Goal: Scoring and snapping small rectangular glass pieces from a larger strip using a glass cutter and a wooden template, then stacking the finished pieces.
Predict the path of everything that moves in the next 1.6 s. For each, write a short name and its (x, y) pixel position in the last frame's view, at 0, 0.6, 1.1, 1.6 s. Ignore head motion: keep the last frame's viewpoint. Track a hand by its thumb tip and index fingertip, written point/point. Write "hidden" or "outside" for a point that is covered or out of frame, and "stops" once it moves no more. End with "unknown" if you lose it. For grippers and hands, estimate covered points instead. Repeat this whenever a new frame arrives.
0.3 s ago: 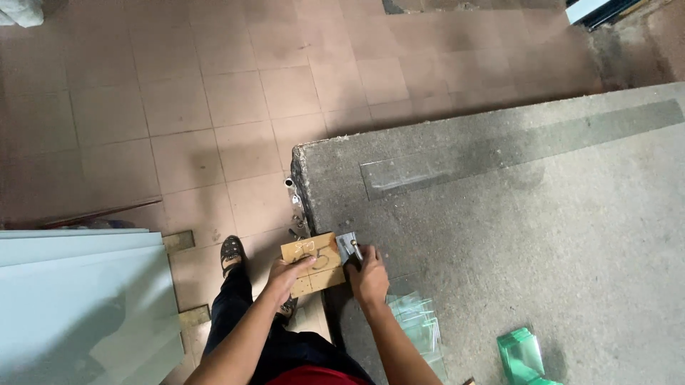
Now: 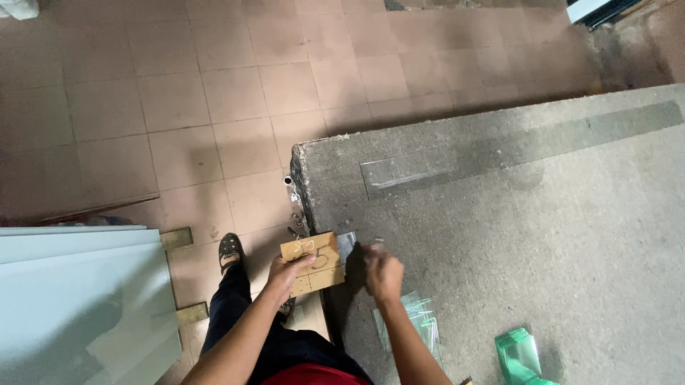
glass cutter: (374, 248) (370, 261) (361, 271) (376, 294)
small rectangular glass piece: (346, 247) (347, 242) (348, 242) (360, 268)
left hand: (317, 255)/(308, 252) (315, 254)/(305, 250) (316, 254)/(307, 250) (322, 272)/(318, 261)
right hand: (368, 249)/(367, 257) (352, 240)/(348, 250) (349, 259)/(349, 266) (368, 295)/(369, 284)

